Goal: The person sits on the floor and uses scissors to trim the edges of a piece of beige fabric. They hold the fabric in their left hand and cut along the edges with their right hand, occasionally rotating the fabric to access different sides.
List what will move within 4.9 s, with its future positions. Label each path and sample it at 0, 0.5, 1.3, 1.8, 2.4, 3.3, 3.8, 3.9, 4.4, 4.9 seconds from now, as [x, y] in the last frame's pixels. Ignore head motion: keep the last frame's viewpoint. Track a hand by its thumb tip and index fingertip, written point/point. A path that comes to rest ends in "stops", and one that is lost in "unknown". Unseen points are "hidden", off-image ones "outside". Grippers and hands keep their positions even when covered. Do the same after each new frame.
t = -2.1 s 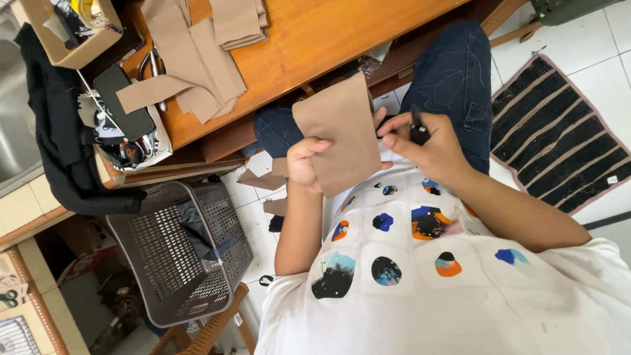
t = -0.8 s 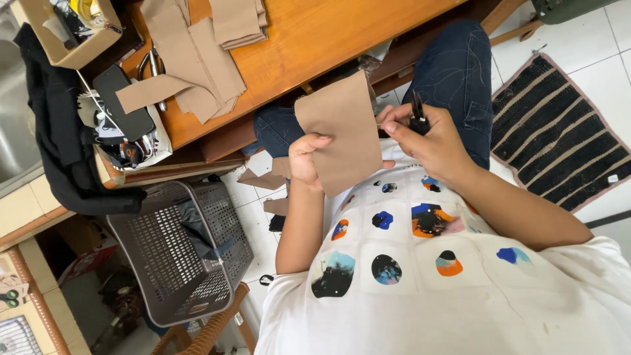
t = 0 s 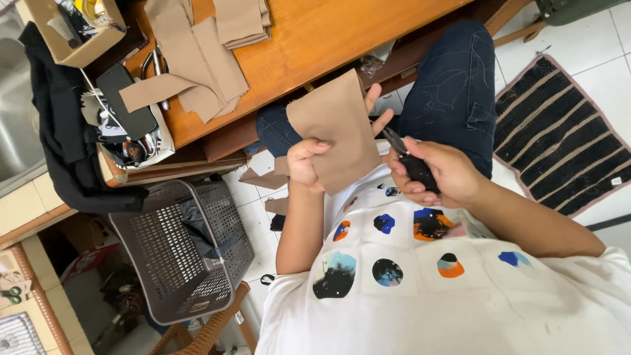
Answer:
beige fabric piece: [337, 129] [341, 134] [344, 133] [344, 133] [345, 132] [345, 132] [344, 132] [344, 132] [336, 129] [357, 130]
black thread snips: [411, 161] [401, 160] [401, 157] [401, 158] [401, 157] [401, 157] [400, 157] [400, 157] [449, 117] [442, 106]
left hand: [332, 145]/[359, 89] [329, 151]/[365, 91] [332, 150]/[375, 93] [333, 149]/[375, 92] [333, 151]/[374, 94] [334, 151]/[374, 95] [335, 151]/[374, 95] [335, 152]/[374, 94] [321, 148]/[352, 80] [339, 130]/[347, 117]
right hand: [409, 137]/[400, 174] [397, 135]/[389, 168] [397, 130]/[394, 166] [397, 131]/[394, 167] [396, 131]/[396, 168] [395, 134]/[397, 168] [394, 133]/[396, 167] [396, 133]/[396, 168] [429, 117]/[427, 130] [394, 122]/[431, 122]

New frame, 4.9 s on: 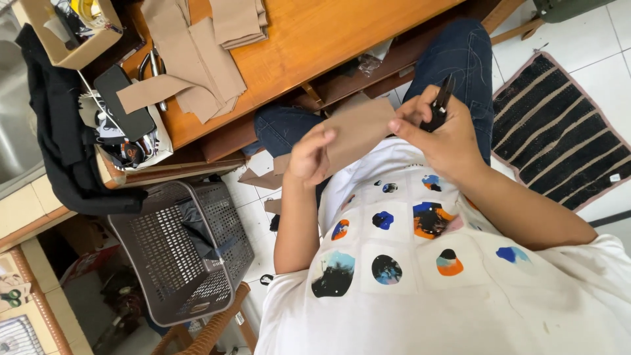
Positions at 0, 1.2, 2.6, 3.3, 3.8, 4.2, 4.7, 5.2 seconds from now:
beige fabric piece: [355, 130] [336, 115] [347, 122] [330, 123] [332, 124] [317, 120] [321, 111] [324, 111]
black thread snips: [439, 106] [383, 174] [431, 68] [426, 110] [427, 112] [409, 141] [383, 148] [385, 144]
left hand: [337, 131]/[345, 118] [313, 112]/[350, 91] [334, 127]/[352, 104] [314, 130]/[317, 103] [315, 133]/[319, 105] [317, 128]/[329, 100] [332, 134]/[319, 105] [345, 129]/[330, 103]
right hand: [391, 122]/[428, 122] [350, 169]/[381, 165] [392, 71]/[412, 91] [374, 116]/[412, 129] [373, 123]/[413, 132] [420, 110]/[400, 140] [386, 129]/[372, 156] [388, 122]/[375, 153]

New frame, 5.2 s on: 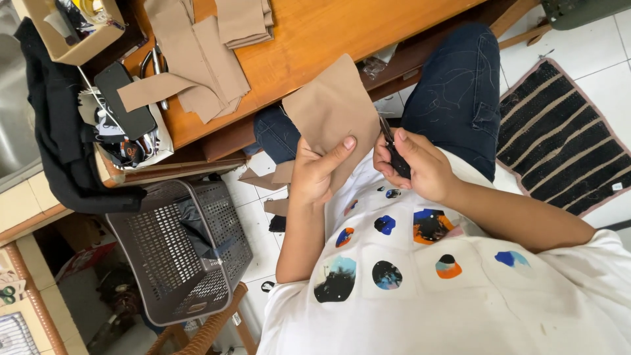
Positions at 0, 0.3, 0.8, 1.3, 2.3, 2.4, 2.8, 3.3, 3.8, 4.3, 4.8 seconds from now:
beige fabric piece: [332, 115] [334, 117] [335, 120] [338, 118] [349, 115] [349, 115] [339, 111] [332, 128] [361, 138] [359, 137] [338, 128]
black thread snips: [394, 151] [395, 150] [396, 150] [397, 149] [401, 147] [401, 147] [407, 136] [396, 145] [434, 108] [431, 103] [425, 108]
left hand: [353, 135]/[338, 108] [355, 137]/[340, 109] [356, 136]/[344, 109] [359, 137]/[346, 109] [369, 136]/[356, 108] [372, 135]/[357, 107] [355, 132]/[340, 103] [312, 125]/[315, 101] [363, 170]/[378, 153] [342, 132]/[362, 137] [319, 130]/[335, 112]
right hand: [399, 129]/[384, 160] [398, 128]/[386, 160] [399, 126]/[386, 158] [400, 124]/[388, 158] [406, 120]/[393, 153] [407, 118]/[395, 153] [417, 112]/[396, 146] [363, 154]/[371, 153] [398, 114]/[401, 115] [400, 108]/[399, 114] [388, 122]/[391, 106]

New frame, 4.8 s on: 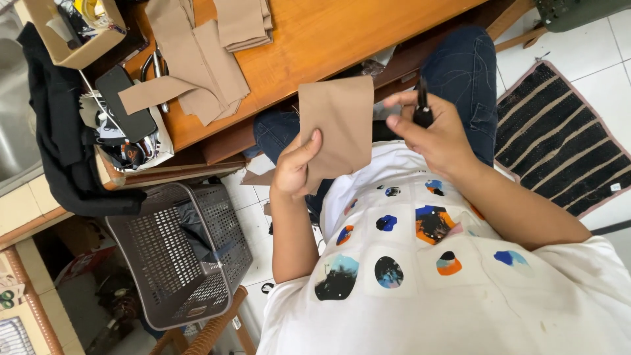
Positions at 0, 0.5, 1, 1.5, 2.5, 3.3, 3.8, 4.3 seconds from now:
beige fabric piece: [336, 127] [334, 121] [340, 127] [340, 127] [346, 136] [367, 163] [355, 156] [336, 146]
black thread snips: [422, 106] [417, 111] [420, 107] [418, 107] [465, 82] [437, 138] [437, 124] [400, 158]
left hand: [317, 129]/[333, 112] [313, 132]/[324, 111] [319, 131]/[330, 111] [320, 131]/[331, 108] [320, 141]/[339, 120] [298, 147]/[348, 169] [350, 138]/[359, 100] [365, 142]/[349, 106]
right hand: [386, 120]/[389, 105] [386, 121]/[384, 118] [387, 116]/[387, 111] [399, 115]/[387, 112] [433, 81]/[427, 83] [399, 121]/[398, 134] [401, 115]/[402, 117] [399, 142]/[396, 174]

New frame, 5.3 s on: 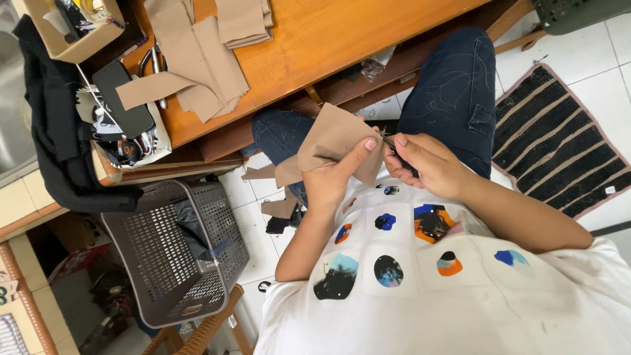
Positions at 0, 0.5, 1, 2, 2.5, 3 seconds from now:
beige fabric piece: [338, 143] [340, 143] [342, 143] [369, 127] [361, 143] [365, 137]
black thread snips: [399, 155] [401, 156] [400, 154] [452, 103] [427, 118] [442, 109]
left hand: [377, 142]/[365, 124] [379, 144]/[367, 126] [386, 139]/[374, 129] [384, 172]/[357, 179] [333, 132]/[341, 133] [377, 152]/[375, 140]
right hand: [396, 133]/[396, 169] [393, 133]/[397, 169] [393, 131]/[398, 169] [413, 106]/[417, 107] [404, 120]/[401, 130] [408, 114]/[404, 112]

